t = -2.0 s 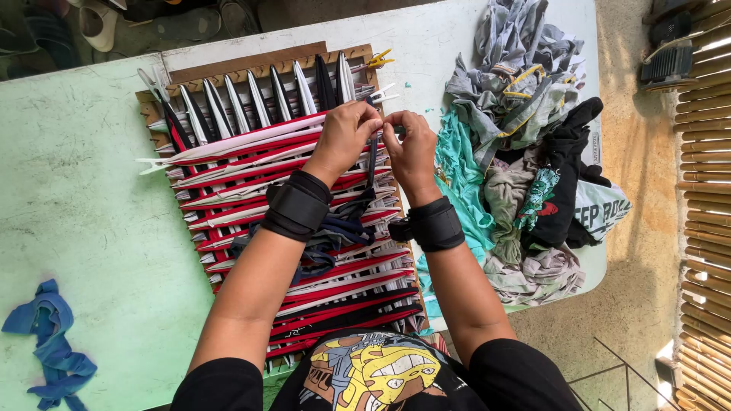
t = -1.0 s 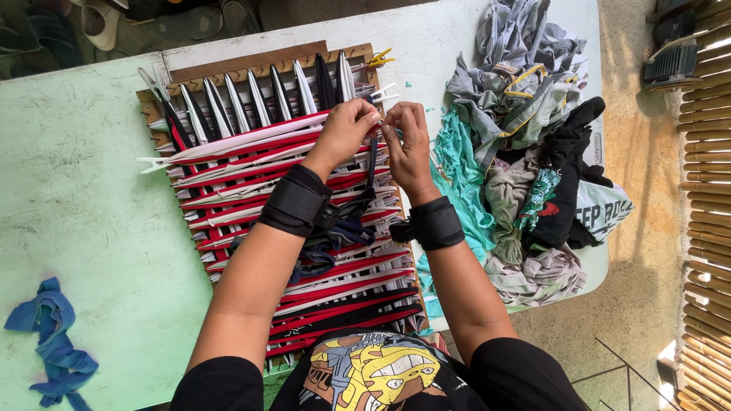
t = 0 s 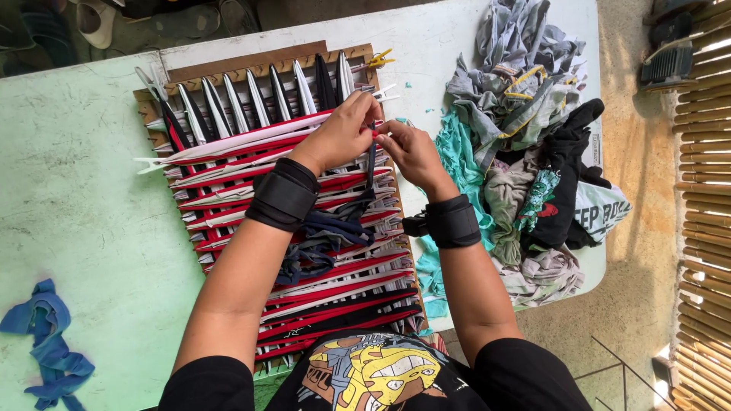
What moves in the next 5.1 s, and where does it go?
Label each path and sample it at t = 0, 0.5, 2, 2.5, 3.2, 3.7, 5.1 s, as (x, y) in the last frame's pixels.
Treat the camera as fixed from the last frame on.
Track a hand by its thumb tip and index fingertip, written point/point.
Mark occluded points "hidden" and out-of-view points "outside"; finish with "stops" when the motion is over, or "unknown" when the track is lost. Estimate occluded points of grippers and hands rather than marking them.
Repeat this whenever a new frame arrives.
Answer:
teal fabric strip: (429, 268) (429, 268) (404, 163) (398, 156) (428, 180) (417, 156) (426, 204)
gold-handled scissors: hidden hidden hidden hidden (426, 152) (432, 150) (445, 162)
red fabric strip: (375, 132) (381, 135) (386, 137) (384, 136) (381, 118) (367, 101) (403, 117)
left hand: (371, 129)/(374, 119) (376, 137)/(371, 130) (387, 137)/(384, 147) (388, 138)/(386, 143) (382, 116)/(383, 119) (374, 117)/(375, 118) (402, 118)/(403, 116)
right hand: (377, 137)/(380, 136) (388, 142)/(391, 142) (389, 140)/(394, 136) (392, 130)/(398, 131) (380, 122)/(377, 139) (421, 187)/(431, 167) (449, 203)/(457, 165)

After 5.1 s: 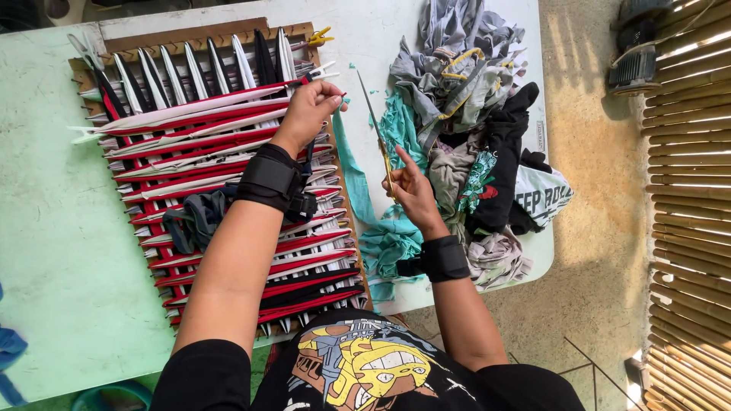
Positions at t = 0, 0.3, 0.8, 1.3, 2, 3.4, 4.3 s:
navy fabric strip: (203, 217) (203, 217) (203, 217) (203, 217) (203, 217) (203, 217) (205, 250)
gold-handled scissors: (380, 143) (370, 140) (366, 135) (376, 134) (366, 78) (371, 135) (399, 154)
red fabric strip: (340, 97) (341, 107) (342, 111) (336, 102) (338, 114) (336, 99) (306, 115)
left hand: (339, 98)/(341, 96) (346, 106)/(347, 106) (345, 108)/(346, 107) (339, 105)/(339, 102) (340, 116)/(351, 101) (337, 102)/(335, 93) (295, 187)/(290, 178)
right hand: (388, 185)/(397, 148) (366, 187)/(378, 146) (363, 181)/(375, 141) (365, 171)/(381, 136) (342, 113)/(367, 86) (356, 168)/(374, 147) (391, 194)/(391, 180)

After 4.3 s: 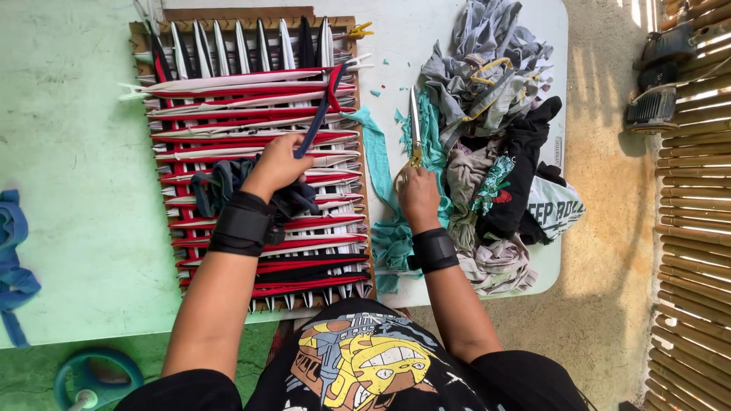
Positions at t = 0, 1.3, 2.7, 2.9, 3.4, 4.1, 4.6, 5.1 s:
teal fabric strip: (379, 171) (224, 187) (202, 86) (208, 88) (233, 87) (220, 91) (224, 145) (210, 141)
navy fabric strip: (228, 185) (222, 230) (193, 169) (236, 191) (257, 196) (263, 205) (256, 202) (220, 194)
gold-handled scissors: (416, 146) (432, 136) stops
red fabric strip: (333, 91) (277, 83) (233, 10) (254, 25) (281, 54) (297, 53) (254, 55) (254, 55)
left hand: (312, 160)/(308, 152) (153, 119)/(168, 125) outside/(104, 12) (137, 34)/(135, 41) (145, 63)/(160, 79) (146, 63)/(161, 93) (148, 63)/(149, 89) (167, 89)/(159, 75)
right hand: (402, 185)/(404, 171) (258, 219)/(239, 205) (139, 113)/(158, 102) (231, 80)/(228, 72) (354, 67)/(347, 49) (290, 54)/(294, 58) (177, 85)/(181, 79) (161, 77)/(166, 72)

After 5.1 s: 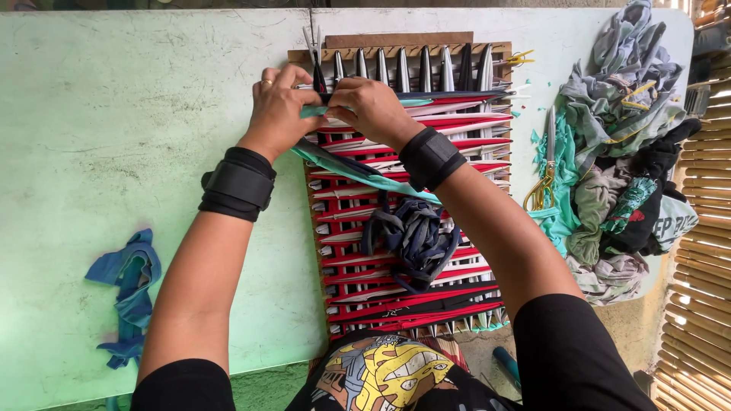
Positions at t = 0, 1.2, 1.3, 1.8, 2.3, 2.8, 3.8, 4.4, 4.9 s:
teal fabric strip: (348, 171) (322, 165) (323, 165) (326, 166) (331, 168) (333, 177) (406, 115) (409, 123) (407, 122)
navy fabric strip: (411, 237) (411, 240) (412, 240) (412, 240) (410, 239) (407, 252) stops
left hand: (323, 123)/(318, 108) (264, 108)/(268, 106) (263, 107)/(267, 107) (267, 80)/(267, 79) (297, 89)/(299, 85) (303, 93)/(297, 92) (297, 106)/(292, 98) (290, 98)/(290, 96) (283, 148)/(281, 136)
right hand: (331, 113)/(335, 108) (341, 110)/(346, 101) (343, 112)/(341, 101) (344, 118)/(331, 110) (342, 121)/(330, 115) (302, 161)/(313, 125) (329, 107)/(315, 92) (336, 115)/(332, 110) (339, 113)/(335, 109)

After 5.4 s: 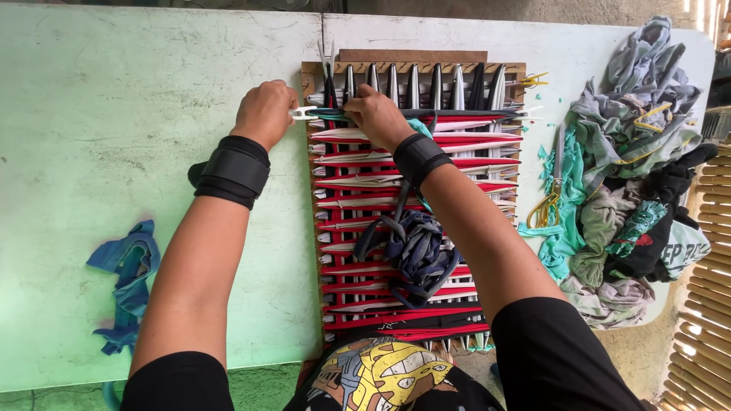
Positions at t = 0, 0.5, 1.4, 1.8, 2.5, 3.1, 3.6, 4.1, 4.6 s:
teal fabric strip: (418, 127) (430, 165) (439, 149) (506, 157) (459, 113) (484, 107) (513, 97) (478, 90) (481, 87)
navy fabric strip: (411, 249) (416, 251) (462, 259) (497, 234) (489, 225) (492, 228) (499, 226) (488, 222) (487, 214)
white clothespin: (304, 113) (294, 108) (275, 99) stops
left hand: (290, 120)/(290, 109) (325, 131)/(329, 110) (427, 146)/(418, 138) (445, 106)/(432, 108) (450, 98)/(445, 101) (450, 128)/(449, 118) (451, 67)/(448, 70) (452, 91)/(451, 85) (441, 101)/(434, 94)
right hand: (349, 116)/(345, 109) (408, 117)/(390, 91) (544, 214)/(541, 196) (565, 206)/(564, 197) (469, 125)/(466, 129) (532, 107)/(521, 115) (563, 132)/(573, 123) (473, 117)/(469, 96) (512, 97)/(511, 99)

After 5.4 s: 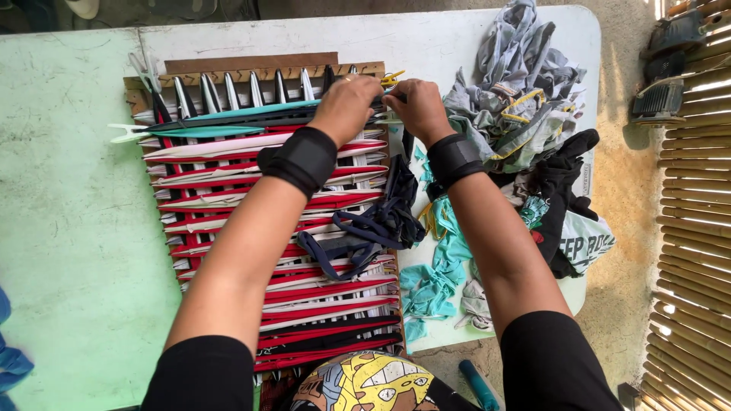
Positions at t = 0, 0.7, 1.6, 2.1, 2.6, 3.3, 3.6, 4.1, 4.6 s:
teal fabric strip: (268, 111) (273, 109) (279, 108) (281, 107) (281, 106) (286, 103) (380, 112) (387, 120) (382, 111)
white clothespin: (388, 119) (388, 119) (388, 119) (388, 119) hidden hidden hidden (398, 119) (396, 92)
left hand: (372, 108)/(379, 90) (365, 99)/(370, 91) (361, 87)/(361, 93) (361, 86)/(362, 90) (360, 82)/(360, 84) (366, 86)/(370, 81) (366, 83)/(373, 85) (365, 90)/(373, 90) (363, 87)/(367, 84)
right hand: (385, 101)/(391, 97) (391, 97)/(398, 94) (395, 99)/(403, 90) (384, 77)/(393, 75) (383, 84)/(381, 78) (386, 100)/(384, 70) (388, 102)/(392, 80) (403, 126)/(398, 112) (407, 92)/(406, 90)

